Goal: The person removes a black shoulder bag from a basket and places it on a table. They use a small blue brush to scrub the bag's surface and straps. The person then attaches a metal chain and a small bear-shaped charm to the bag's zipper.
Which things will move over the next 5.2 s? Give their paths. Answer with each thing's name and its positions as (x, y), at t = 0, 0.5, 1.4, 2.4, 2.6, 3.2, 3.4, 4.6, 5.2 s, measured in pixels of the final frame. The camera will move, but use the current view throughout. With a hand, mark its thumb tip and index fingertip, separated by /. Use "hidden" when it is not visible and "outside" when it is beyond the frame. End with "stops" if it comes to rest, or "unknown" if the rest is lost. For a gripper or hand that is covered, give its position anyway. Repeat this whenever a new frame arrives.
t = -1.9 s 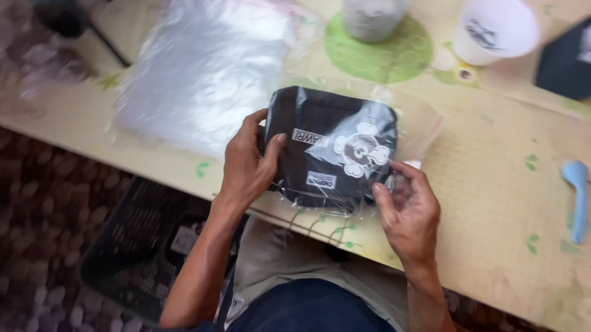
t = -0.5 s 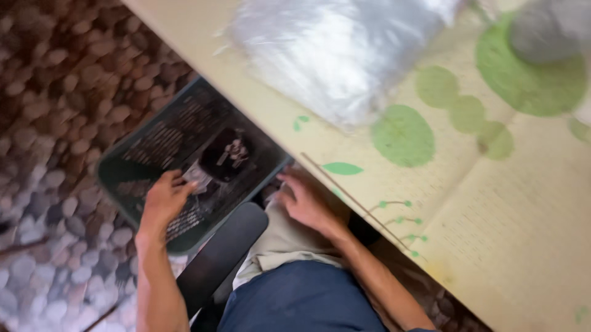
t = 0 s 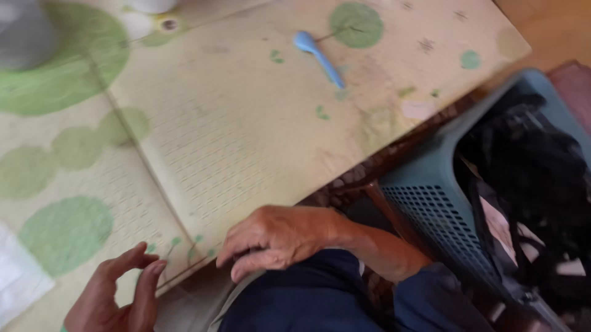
black shoulder bag with strap: hidden hidden (350, 271) (227, 129) (229, 129) (224, 130) (228, 138) (228, 132) (222, 145)
small blue brush: (316, 54) (316, 54) (316, 54) (286, 81) (263, 86) (250, 109) (223, 122) (263, 96) (186, 130)
left hand: (158, 259)/(145, 247) (232, 222)/(220, 204) (327, 293)/(325, 213) (176, 134)/(165, 123) (184, 158)/(163, 134) (213, 180)/(175, 142) (214, 184)/(176, 142) (212, 179)/(178, 152) (212, 181)/(153, 134)
right hand: (236, 279)/(219, 265) (371, 110)/(381, 111) (408, 291)/(356, 247) (304, 91)/(290, 72) (281, 93)/(267, 78) (277, 121)/(264, 117) (255, 123)/(239, 117) (286, 104)/(276, 93) (214, 131)/(199, 124)

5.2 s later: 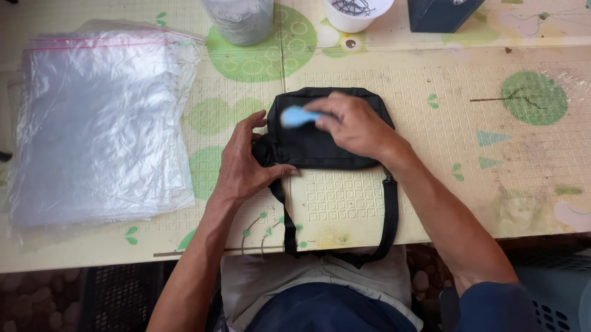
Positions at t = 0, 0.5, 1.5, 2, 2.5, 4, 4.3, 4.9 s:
black shoulder bag with strap: (319, 138) (319, 143) (330, 111) (312, 132) (316, 133) (332, 126) (347, 120) (333, 124)
small blue brush: (302, 116) (285, 113) (297, 139) (302, 106) (310, 103) (269, 215) (267, 135) (283, 174)
left hand: (298, 169)/(262, 109) (295, 169)/(257, 109) (295, 166)/(267, 136) (273, 139)/(269, 140) (302, 116)/(297, 95) (302, 119)/(295, 105) (295, 111)/(297, 103) (305, 120)/(296, 104)
right hand: (318, 123)/(304, 112) (297, 117)/(285, 108) (308, 144)/(297, 131) (315, 115)/(303, 100) (321, 108)/(312, 94) (281, 204)/(277, 210) (282, 140)/(287, 142) (305, 177)/(289, 168)

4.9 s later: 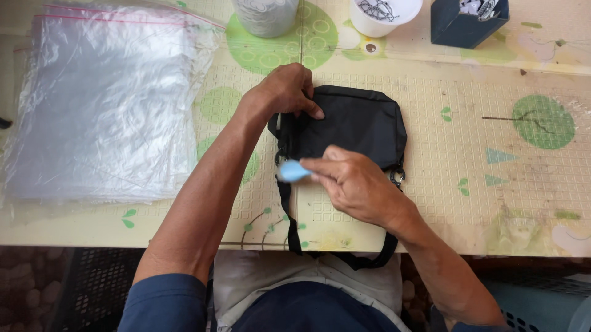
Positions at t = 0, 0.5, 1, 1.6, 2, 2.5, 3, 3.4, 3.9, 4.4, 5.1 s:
black shoulder bag with strap: (346, 127) (348, 127) (350, 127) (350, 126) (350, 127) (348, 120) (349, 121) (353, 120) stops
small blue brush: (296, 171) (286, 151) (275, 140) (292, 159) (286, 168) (341, 142) (347, 141) (305, 157) (307, 133) (298, 150) (290, 159)
left hand: (319, 120)/(310, 103) (320, 119)/(310, 102) (318, 117)/(310, 102) (319, 120)/(307, 103) (320, 119)/(308, 102) (328, 120)/(290, 83) (273, 143)/(291, 137) (284, 138)/(303, 138) (280, 147)/(285, 126) (281, 157)/(286, 137) (274, 165)/(273, 145)
right hand: (315, 177)/(301, 166) (299, 163)/(289, 149) (292, 153)/(284, 153) (307, 169)/(298, 159) (298, 175)/(296, 171) (356, 159)/(350, 140) (364, 154)/(356, 141) (328, 168)/(311, 157) (322, 152)/(315, 134) (315, 163)/(306, 150) (305, 170)/(295, 160)

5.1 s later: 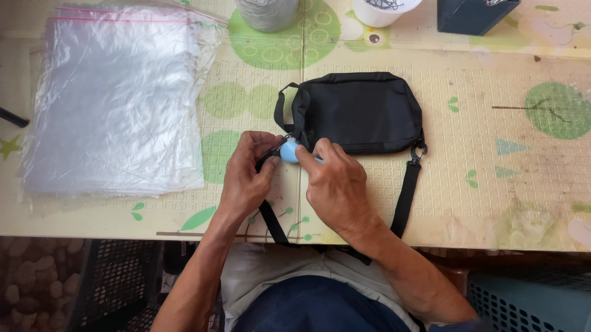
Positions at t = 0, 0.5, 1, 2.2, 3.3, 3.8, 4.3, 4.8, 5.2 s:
black shoulder bag with strap: (358, 113) (357, 114) (356, 115) (339, 105) (339, 109) (348, 116) (348, 111) (342, 110) (343, 107)
small blue brush: (293, 152) (291, 159) (297, 194) (425, 136) (430, 153) (448, 203) (465, 175) (420, 116) (422, 129)
left hand: (277, 158)/(275, 138) (261, 164)/(267, 144) (260, 165)/(269, 143) (393, 127)/(405, 125) (391, 134)/(405, 128) (445, 164)/(435, 143) (402, 151)/(402, 137) (377, 133)/(391, 129) (379, 137)/(392, 131)
right hand: (309, 163)/(298, 153) (306, 172)/(298, 156) (313, 203)/(301, 193) (437, 150)/(432, 140) (447, 165)/(439, 158) (458, 211)/(449, 199) (474, 185)/(468, 170) (437, 129)/(426, 113) (440, 140)/(428, 124)

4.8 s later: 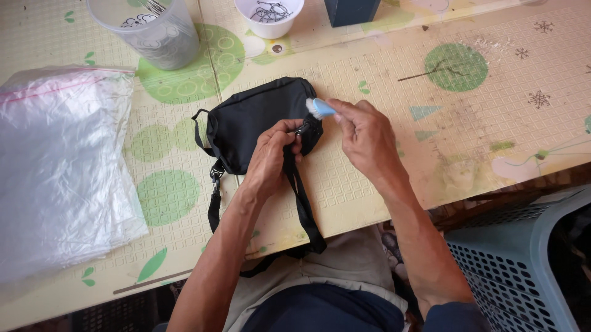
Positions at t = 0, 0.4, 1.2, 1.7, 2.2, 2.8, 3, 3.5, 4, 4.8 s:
small blue brush: (322, 109) (327, 120) (324, 132) (332, 128) (326, 142) (325, 152) (330, 154) (342, 129) (316, 135) (332, 116)
left hand: (293, 134)/(307, 126) (296, 137)/(309, 128) (312, 144)/(314, 126) (314, 146)/(317, 129) (315, 151)/(311, 138) (310, 155)/(311, 150) (313, 150)/(314, 138) (314, 154)/(316, 136) (299, 135)/(302, 137) (339, 168)/(325, 162)
right hand: (340, 116)/(326, 105) (345, 125)/(331, 114) (337, 147)/(330, 130) (347, 145)/(338, 130) (344, 153)/(330, 139) (340, 161)/(326, 152) (346, 165)/(336, 153) (355, 143)/(350, 125) (328, 151)/(321, 135) (345, 130)/(340, 113)

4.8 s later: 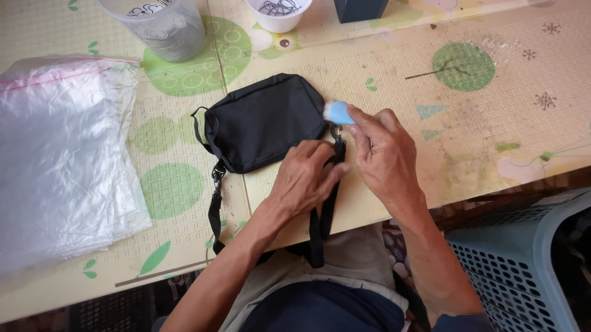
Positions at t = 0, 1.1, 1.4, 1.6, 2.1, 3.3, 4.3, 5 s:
small blue brush: (340, 113) (280, 94) (280, 93) (265, 98) (229, 157) (237, 88) (297, 180) (373, 116)
left hand: (346, 166)/(331, 160) (219, 118)/(196, 98) (216, 127)/(217, 116) (231, 131)/(230, 118) (221, 116)/(231, 116) (226, 149)/(223, 144) (227, 137)/(226, 143) (243, 184)/(241, 138)
right hand: (353, 128)/(348, 110) (292, 101)/(285, 91) (293, 101)/(286, 90) (280, 106)/(269, 95) (244, 151)/(228, 151) (245, 87)/(243, 91) (309, 167)/(292, 173) (380, 129)/(375, 112)

